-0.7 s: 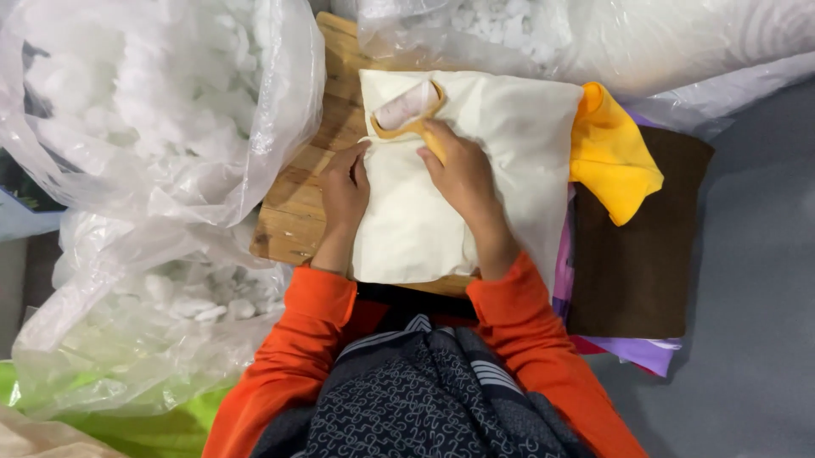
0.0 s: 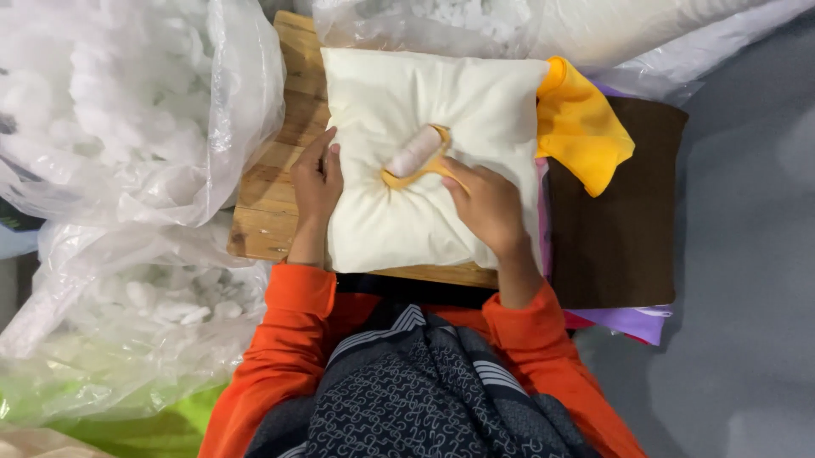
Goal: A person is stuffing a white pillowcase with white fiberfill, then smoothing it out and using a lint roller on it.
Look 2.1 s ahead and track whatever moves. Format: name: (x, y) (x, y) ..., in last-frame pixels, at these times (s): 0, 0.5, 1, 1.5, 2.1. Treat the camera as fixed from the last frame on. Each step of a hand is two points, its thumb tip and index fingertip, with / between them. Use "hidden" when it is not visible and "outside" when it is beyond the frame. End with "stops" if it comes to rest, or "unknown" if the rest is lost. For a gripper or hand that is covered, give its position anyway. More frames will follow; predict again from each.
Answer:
lint roller with yellow handle: (416, 155) (445, 188) (450, 216) (479, 224) (469, 147)
left hand: (331, 144)/(333, 129) (328, 149)/(338, 135) (348, 180)/(331, 175) (329, 170)/(324, 165) (452, 217)/(407, 152)
right hand: (446, 178)/(439, 156) (483, 198)/(471, 186) (488, 224)/(473, 211) (511, 230)/(498, 221) (483, 183)/(476, 157)

